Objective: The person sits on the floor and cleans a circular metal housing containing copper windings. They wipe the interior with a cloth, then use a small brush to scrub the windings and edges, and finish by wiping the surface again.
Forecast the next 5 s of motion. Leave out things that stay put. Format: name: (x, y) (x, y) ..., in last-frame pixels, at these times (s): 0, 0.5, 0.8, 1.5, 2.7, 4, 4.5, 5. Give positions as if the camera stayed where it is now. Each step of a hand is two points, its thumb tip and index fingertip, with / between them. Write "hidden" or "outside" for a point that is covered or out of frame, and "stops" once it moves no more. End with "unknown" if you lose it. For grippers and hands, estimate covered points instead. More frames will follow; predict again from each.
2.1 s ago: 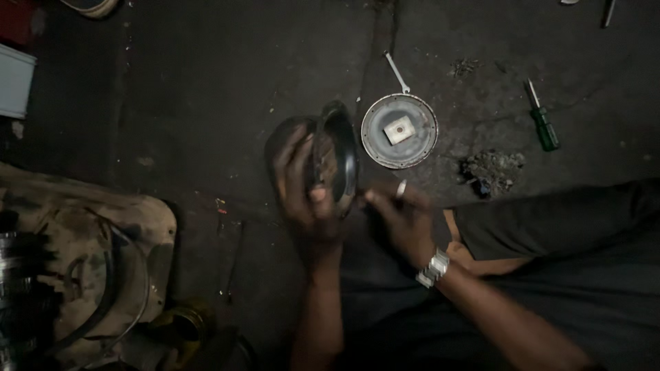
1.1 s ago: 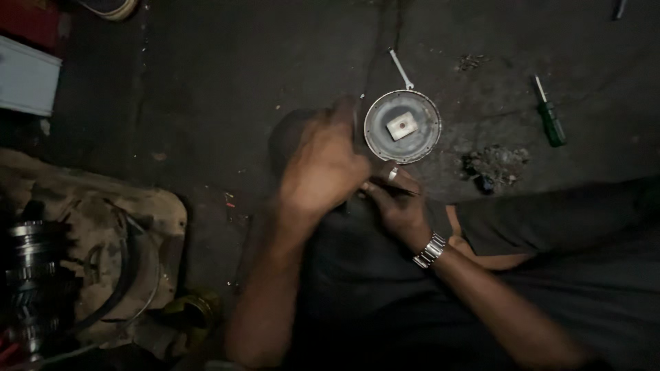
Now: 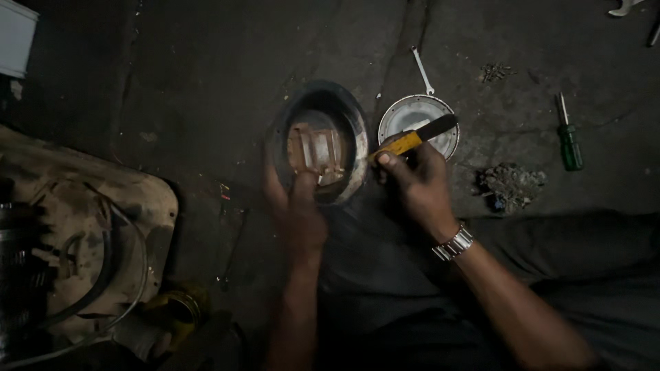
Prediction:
round metal housing: (318, 146) (325, 151) (326, 149) (335, 148) (340, 155) (348, 161) stops
yellow and black scraper blade: (415, 138) (415, 129) (417, 133) (412, 118) (407, 118) (402, 140) (407, 141) (409, 128)
left hand: (304, 169)/(279, 134) (332, 167)/(320, 150) (313, 168)/(299, 134) (337, 165)/(327, 136) (334, 177)/(322, 131) (348, 181)/(330, 134) (348, 179)/(332, 130) (351, 177)/(335, 129)
right hand: (383, 156)/(386, 150) (388, 146)/(391, 142) (389, 150)/(393, 146) (383, 139)/(386, 131) (382, 139)/(387, 125) (376, 159)/(384, 150) (382, 153)/(387, 146) (386, 149)/(391, 139)

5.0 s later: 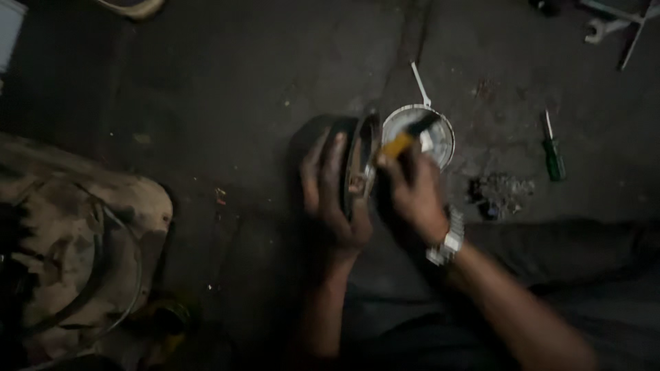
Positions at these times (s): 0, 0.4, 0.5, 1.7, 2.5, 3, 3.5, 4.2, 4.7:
yellow and black scraper blade: (406, 138) (404, 143) (411, 131) (409, 159) (402, 168) (400, 174) (403, 150) (398, 181) (399, 176)
right hand: (384, 157)/(389, 148) (384, 159)/(388, 150) (386, 151)/(391, 147) (388, 167)/(389, 164) (393, 174)/(384, 162) (396, 180)/(384, 167) (391, 159)/(388, 154) (381, 190)/(384, 184) (383, 187)/(387, 186)

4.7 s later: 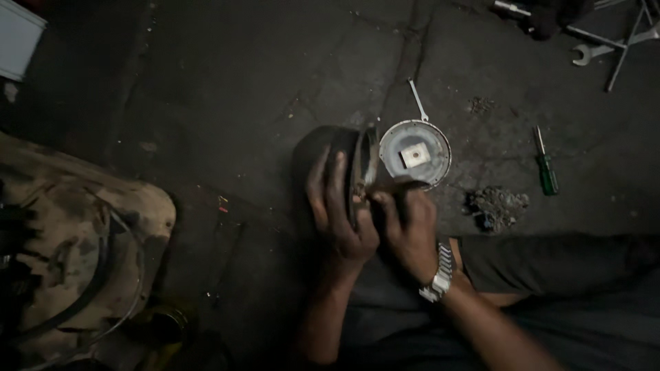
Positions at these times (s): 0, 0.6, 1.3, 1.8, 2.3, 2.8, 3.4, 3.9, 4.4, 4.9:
round metal housing: (355, 177) (355, 168) (352, 166) (353, 171) (354, 166) (351, 170) (346, 171) (339, 172) (333, 190) (333, 192)
yellow and black scraper blade: (398, 188) (394, 216) (389, 214) (407, 207) (422, 174) (416, 193) (413, 187) (409, 170) (399, 156) (411, 160)
left hand: (355, 198)/(338, 155) (354, 196)/(336, 157) (351, 194)/(333, 156) (348, 196)/(333, 154) (346, 194)/(330, 153) (343, 195)/(322, 155) (374, 188)/(323, 138) (328, 169)/(318, 127) (321, 215)/(295, 180) (322, 213)/(295, 177)
right hand: (383, 198)/(387, 197) (397, 232)/(387, 207) (393, 222)/(387, 209) (384, 212)/(381, 208) (398, 178)/(396, 180) (394, 199)/(391, 197) (389, 192)/(385, 187) (387, 179)/(382, 175) (379, 181)/(381, 172) (388, 181)/(388, 174)

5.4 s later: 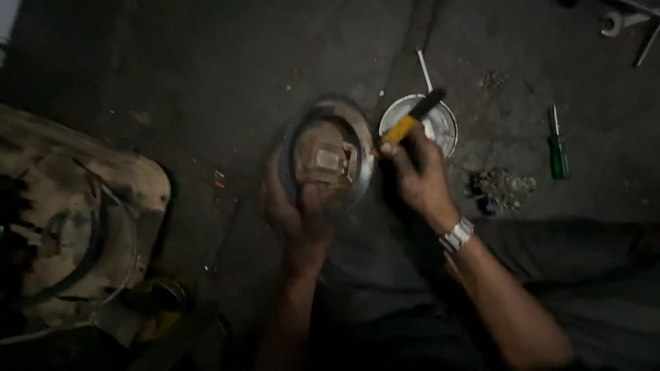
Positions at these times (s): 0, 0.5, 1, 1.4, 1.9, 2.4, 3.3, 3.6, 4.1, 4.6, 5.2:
yellow and black scraper blade: (410, 121) (410, 126) (416, 139) (416, 123) (423, 136) (423, 150) (423, 144) (420, 165) (421, 156) (423, 175) (430, 171)
left hand: (311, 182)/(290, 149) (319, 180)/(289, 149) (314, 183)/(290, 149) (316, 180)/(292, 150) (309, 179)/(296, 145) (305, 174)/(293, 144) (303, 176)/(289, 141) (306, 171)/(293, 141) (311, 173)/(295, 140) (309, 169)/(297, 139) (314, 162)/(304, 131)
right hand: (387, 146)/(389, 141) (386, 151)/(395, 143) (389, 157)/(390, 151) (391, 148)/(394, 142) (394, 155)/(395, 149) (396, 166)/(395, 158) (399, 157)/(398, 154) (403, 165)/(399, 159) (408, 154)/(413, 147) (404, 176)/(400, 169) (405, 171)/(402, 164)

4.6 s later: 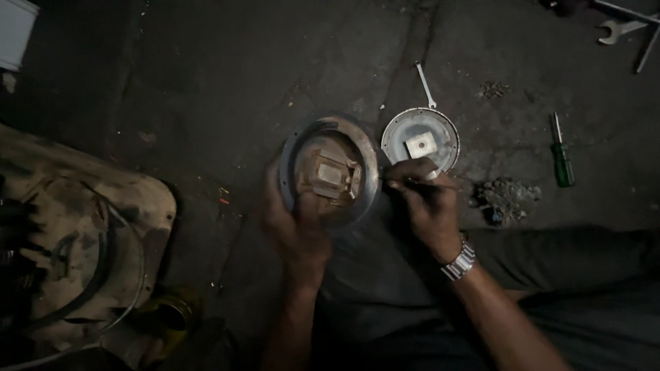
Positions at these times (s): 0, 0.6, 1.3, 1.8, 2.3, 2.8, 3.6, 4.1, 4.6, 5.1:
round metal housing: (329, 173) (335, 171) (335, 167) (339, 173) (338, 169) (337, 165) (338, 165) stops
yellow and black scraper blade: (421, 183) (426, 178) (426, 170) (438, 190) (437, 172) (435, 164) (433, 177) (440, 183) (443, 172) (443, 176)
left hand: (306, 184)/(293, 154) (310, 177)/(300, 146) (315, 176)/(297, 147) (316, 182)/(303, 150) (316, 182)/(298, 154) (317, 180)/(299, 150) (317, 180)/(301, 148) (320, 185)/(303, 154) (326, 192)/(303, 160) (333, 194)/(302, 159)
right hand: (402, 185)/(398, 179) (403, 180)/(399, 174) (404, 170)/(399, 169) (406, 189)/(402, 183) (407, 181)/(400, 174) (405, 176)/(402, 173) (402, 186)/(402, 182) (402, 191)/(401, 187) (408, 180)/(406, 178) (403, 182)/(403, 179)

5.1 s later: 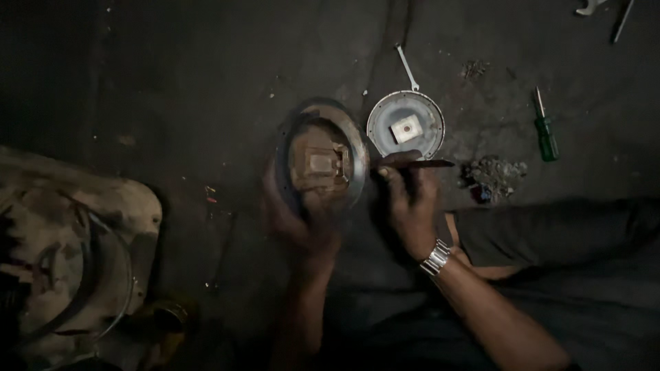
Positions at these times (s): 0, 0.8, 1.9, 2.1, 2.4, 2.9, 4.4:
round metal housing: (321, 159) (318, 165) (295, 162) (295, 163) (297, 165) (299, 165) (298, 145)
yellow and black scraper blade: (415, 164) (413, 165) (597, 145) (580, 179) stops
dirty crumpled rag: (492, 179) (492, 179) (492, 179) (481, 179) (439, 166) (409, 232) (285, 179)
left hand: (312, 188)/(280, 155) (301, 191)/(277, 162) (273, 187)/(261, 161) (271, 187)/(266, 164) (272, 189)/(257, 162) (273, 187)/(254, 160) (275, 193)/(290, 171)
right hand: (386, 171)/(386, 169) (389, 173)/(387, 167) (564, 168)/(566, 140) (510, 197)/(502, 173) (466, 177)/(458, 152) (433, 251)/(410, 238) (309, 198)/(291, 155)

